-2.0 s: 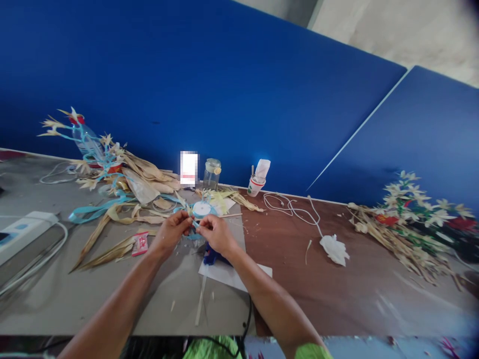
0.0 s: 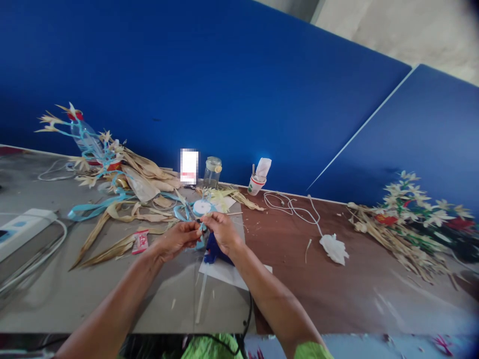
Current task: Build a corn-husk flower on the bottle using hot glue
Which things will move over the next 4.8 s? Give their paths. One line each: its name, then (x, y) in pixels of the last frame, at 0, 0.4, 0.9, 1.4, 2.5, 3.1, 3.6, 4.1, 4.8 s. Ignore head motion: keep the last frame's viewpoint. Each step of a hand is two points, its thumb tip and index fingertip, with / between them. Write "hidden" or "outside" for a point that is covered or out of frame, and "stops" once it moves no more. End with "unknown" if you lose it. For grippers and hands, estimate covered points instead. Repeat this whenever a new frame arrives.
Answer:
corn-husk flower on wire stem with blue ribbon: (201, 222) (202, 222) (201, 222) (204, 214) (208, 227) (209, 234) (211, 240) (206, 227) (201, 223)
left hand: (204, 231)/(198, 235) (207, 234)/(200, 235) (202, 227)/(202, 236) (203, 224)/(200, 229) (205, 235)/(204, 244) (202, 241)/(206, 250) (206, 247)/(207, 257) (199, 235)/(201, 243) (199, 230)/(200, 237)
right hand: (201, 218)/(204, 222) (201, 216)/(204, 223) (200, 218)/(204, 226) (210, 211)/(207, 211) (210, 217)/(212, 220) (216, 212)/(210, 220) (207, 228)/(209, 231) (219, 204)/(216, 214) (203, 219)/(206, 226)

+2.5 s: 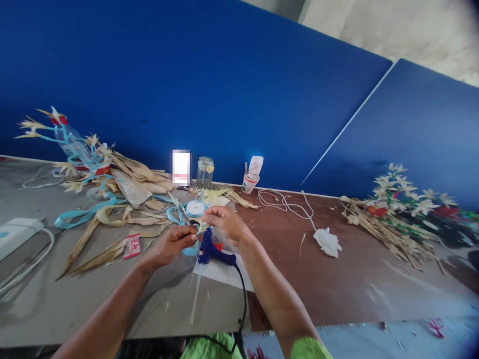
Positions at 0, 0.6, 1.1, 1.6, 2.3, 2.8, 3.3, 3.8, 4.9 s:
corn-husk flower on wire stem with blue ribbon: (200, 227) (200, 234) (202, 241) (198, 227) (192, 224) (192, 224) (193, 221) stops
left hand: (197, 236)/(197, 245) (194, 242)/(199, 251) (197, 248)/(199, 257) (191, 236)/(193, 244) (190, 232)/(192, 238) (196, 227)/(194, 232) (195, 224)/(194, 229) (191, 223)/(192, 229) (189, 228)/(190, 233)
right hand: (201, 218)/(203, 220) (206, 212)/(200, 220) (197, 229)/(200, 231) (209, 204)/(207, 215) (193, 219)/(197, 226) (195, 219)/(196, 217) (191, 228)/(188, 226) (200, 217)/(198, 218) (200, 219)/(196, 220)

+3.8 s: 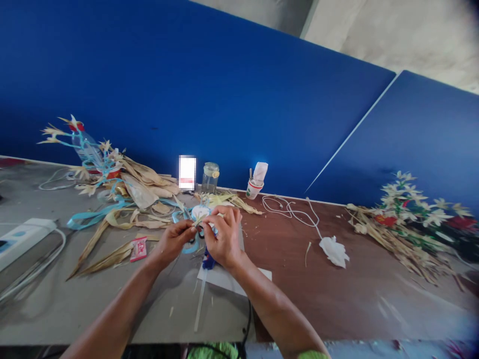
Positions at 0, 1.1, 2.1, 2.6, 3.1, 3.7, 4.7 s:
corn-husk flower on wire stem with blue ribbon: (198, 223) (197, 225) (204, 239) (205, 238) (200, 229) (193, 216) (190, 211)
left hand: (198, 227)/(198, 234) (195, 232)/(196, 237) (202, 246)/(202, 254) (201, 243)/(200, 253) unknown
right hand: (206, 222)/(204, 223) (206, 224)/(202, 225) (200, 229)/(203, 232) (208, 213)/(205, 223) (206, 213)/(202, 224) (195, 225)/(196, 222) (193, 226)/(197, 221)

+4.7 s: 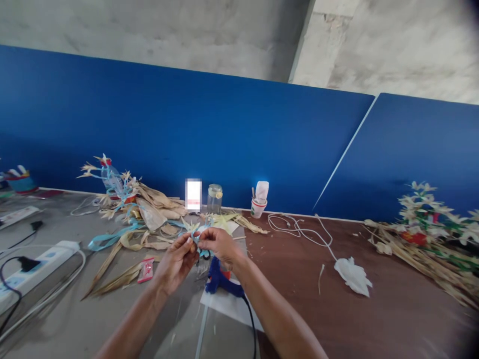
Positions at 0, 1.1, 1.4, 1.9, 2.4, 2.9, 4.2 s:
left hand: (196, 241)/(195, 235) (196, 228)/(192, 228) (196, 231)/(192, 232) (196, 230)/(192, 229) (196, 230)/(195, 230) (192, 228)/(191, 229) (199, 231)/(196, 236)
right hand: (195, 245)/(199, 241) (195, 234)/(191, 235) (196, 237)/(192, 236) (195, 232)/(195, 235) (192, 233)/(194, 233) (195, 229)/(198, 236) (199, 241)/(199, 244)

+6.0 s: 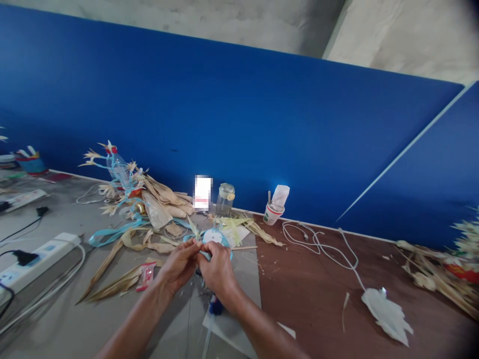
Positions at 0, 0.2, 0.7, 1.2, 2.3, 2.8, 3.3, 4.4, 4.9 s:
left hand: (203, 244)/(199, 245) (202, 244)/(197, 245) (206, 244)/(199, 244) (205, 245)/(206, 239) (202, 246)/(204, 250) (203, 248)/(204, 253) (204, 249)/(204, 253) (203, 240)/(198, 243) (202, 239)/(197, 243)
right hand: (199, 253)/(198, 255) (196, 252)/(196, 253) (201, 251)/(198, 255) (205, 251)/(204, 256) (216, 235)/(210, 236) (208, 242)/(211, 247) (219, 229)/(212, 234) (218, 228)/(221, 247) (210, 242)/(211, 244)

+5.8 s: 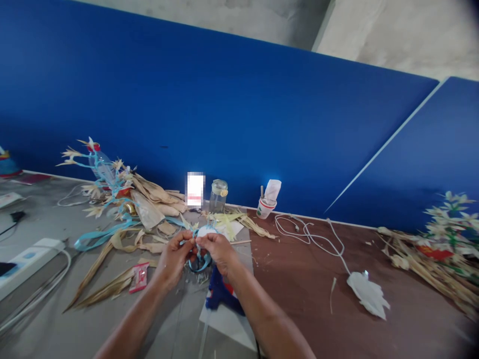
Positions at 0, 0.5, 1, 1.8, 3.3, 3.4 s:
right hand: (195, 238)/(200, 247) (194, 244)/(196, 244) (196, 246)/(194, 248) (198, 249)/(193, 252) (191, 254)/(191, 256) (191, 255)/(191, 256)

